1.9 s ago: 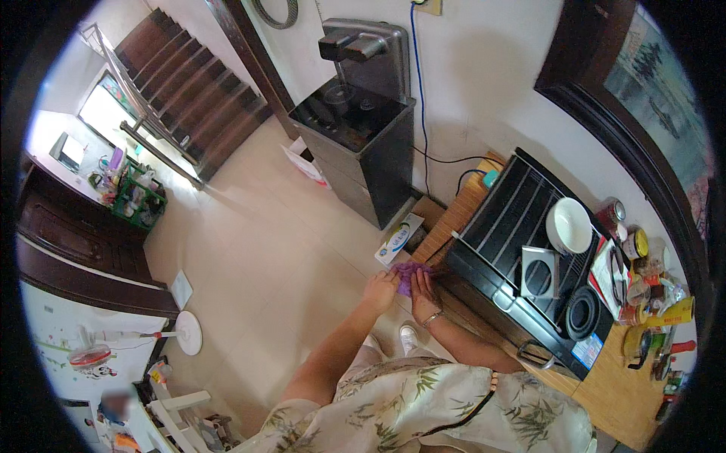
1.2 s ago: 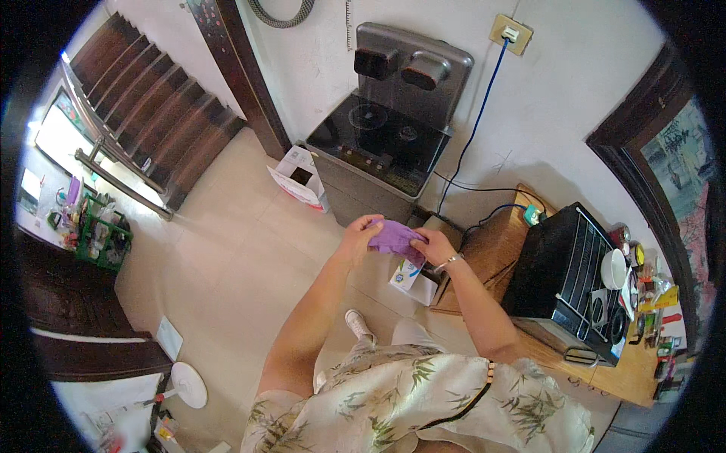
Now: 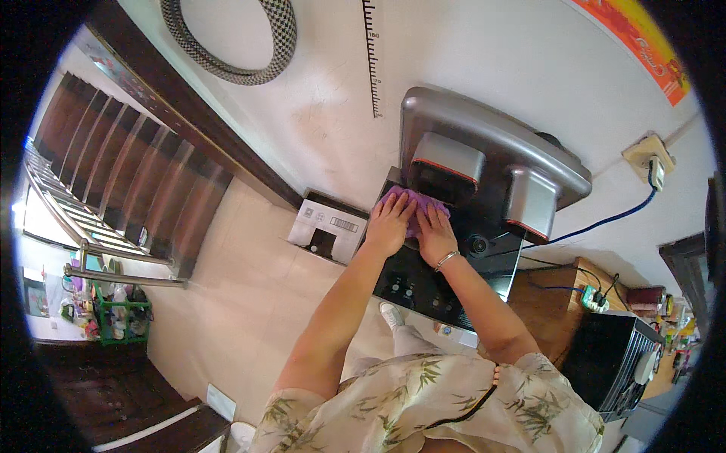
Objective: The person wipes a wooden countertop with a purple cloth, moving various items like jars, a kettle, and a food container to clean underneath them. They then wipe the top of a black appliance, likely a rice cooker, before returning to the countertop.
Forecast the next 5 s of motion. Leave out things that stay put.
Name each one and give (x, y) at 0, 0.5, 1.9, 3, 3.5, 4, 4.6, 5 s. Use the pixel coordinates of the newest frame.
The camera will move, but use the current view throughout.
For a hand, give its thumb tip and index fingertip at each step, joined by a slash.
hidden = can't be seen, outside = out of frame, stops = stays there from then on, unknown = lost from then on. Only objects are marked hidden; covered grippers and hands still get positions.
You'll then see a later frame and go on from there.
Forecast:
purple cloth: (415, 206) (397, 213) (454, 137) (461, 106) (560, 164) (550, 172) (532, 201) (527, 211)
left hand: (406, 222)/(414, 201) (377, 232)/(391, 215) (429, 172)/(437, 147) (439, 134)/(456, 109) (537, 176)/(557, 156) (499, 185)/(521, 153) (510, 193)/(523, 168) (498, 226)/(524, 195)
right hand: (420, 234)/(421, 209) (408, 235)/(401, 215) (455, 187)/(465, 155) (471, 140)/(469, 112) (571, 203)/(577, 175) (551, 208)/(553, 192) (557, 204)/(563, 185) (530, 230)/(543, 218)

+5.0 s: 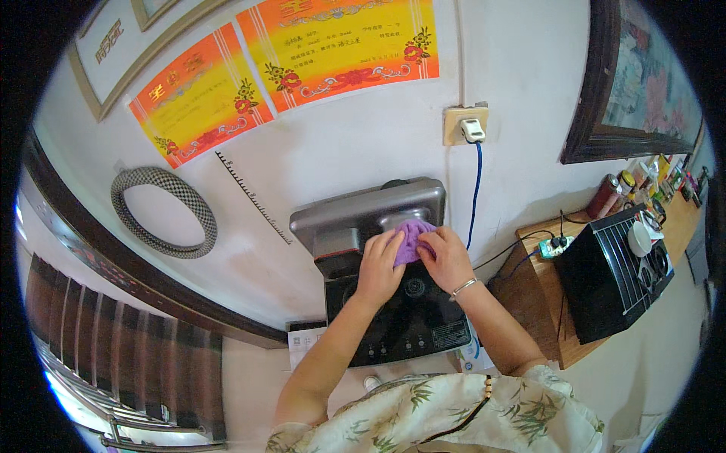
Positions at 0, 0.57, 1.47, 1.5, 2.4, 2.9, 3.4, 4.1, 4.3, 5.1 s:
purple cloth: (411, 239) (360, 244) (319, 241) (314, 236) (332, 246) (321, 213) (369, 203) (417, 227) (392, 227) (342, 249)
left hand: (402, 263)/(400, 231) (339, 264)/(340, 244) (291, 260)/(296, 242) (291, 256)/(296, 238) (322, 273)/(321, 250) (306, 239)/(308, 215) (359, 233)/(364, 209) (400, 246)/(408, 228) (372, 251)/(380, 236) (334, 269)/(335, 248)
right hand: (422, 249)/(423, 235) (373, 257)/(364, 239) (337, 241)/(323, 225) (337, 233)/(322, 220) (344, 257)/(333, 247) (343, 226)/(325, 211) (401, 211)/(383, 198) (437, 240)/(427, 222) (411, 237)/(401, 224) (369, 253)/(356, 243)

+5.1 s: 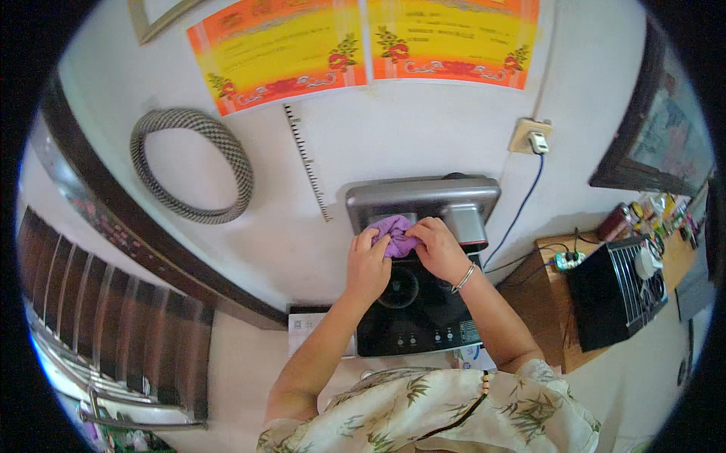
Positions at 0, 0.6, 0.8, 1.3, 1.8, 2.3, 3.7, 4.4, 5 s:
purple cloth: (395, 234) (441, 190) (395, 193) (379, 231) (381, 277) (363, 322) (559, 367) (574, 350) (591, 349)
left hand: (382, 254)/(387, 232) (413, 208)/(425, 191) (369, 214)/(380, 196) (356, 257)/(360, 238) (367, 293)/(369, 281) (352, 350)/(355, 333) (544, 392)/(556, 372) (568, 380)/(574, 360) (582, 364)/(584, 355)
right hand: (422, 241)/(411, 230) (459, 205)/(453, 189) (417, 206)/(407, 192) (399, 243)/(388, 234) (398, 283)/(387, 275) (376, 332)/(367, 325) (569, 369)/(565, 362) (572, 365)/(571, 350) (595, 355)/(593, 348)

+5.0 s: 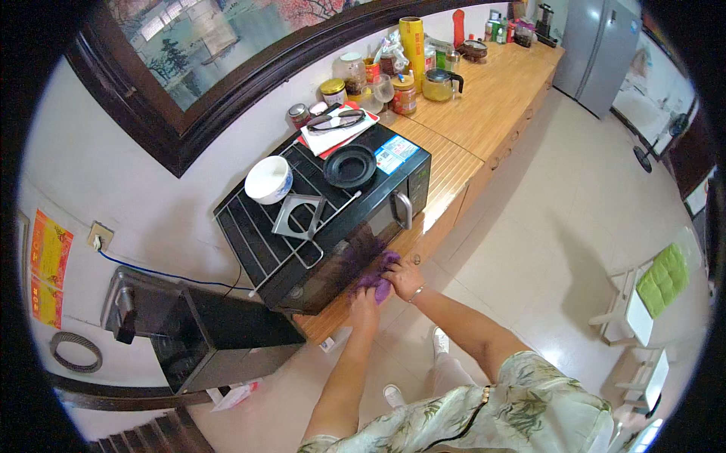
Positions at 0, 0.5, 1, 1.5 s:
purple cloth: (380, 279) (398, 178) (392, 181) (381, 198)
left hand: (377, 304)/(372, 292) (410, 226)/(406, 205) (312, 249)/(298, 229) (302, 238)/(297, 225)
right hand: (393, 281)/(385, 275) (434, 179)/(416, 157) (402, 192)/(400, 163) (401, 204)/(391, 183)

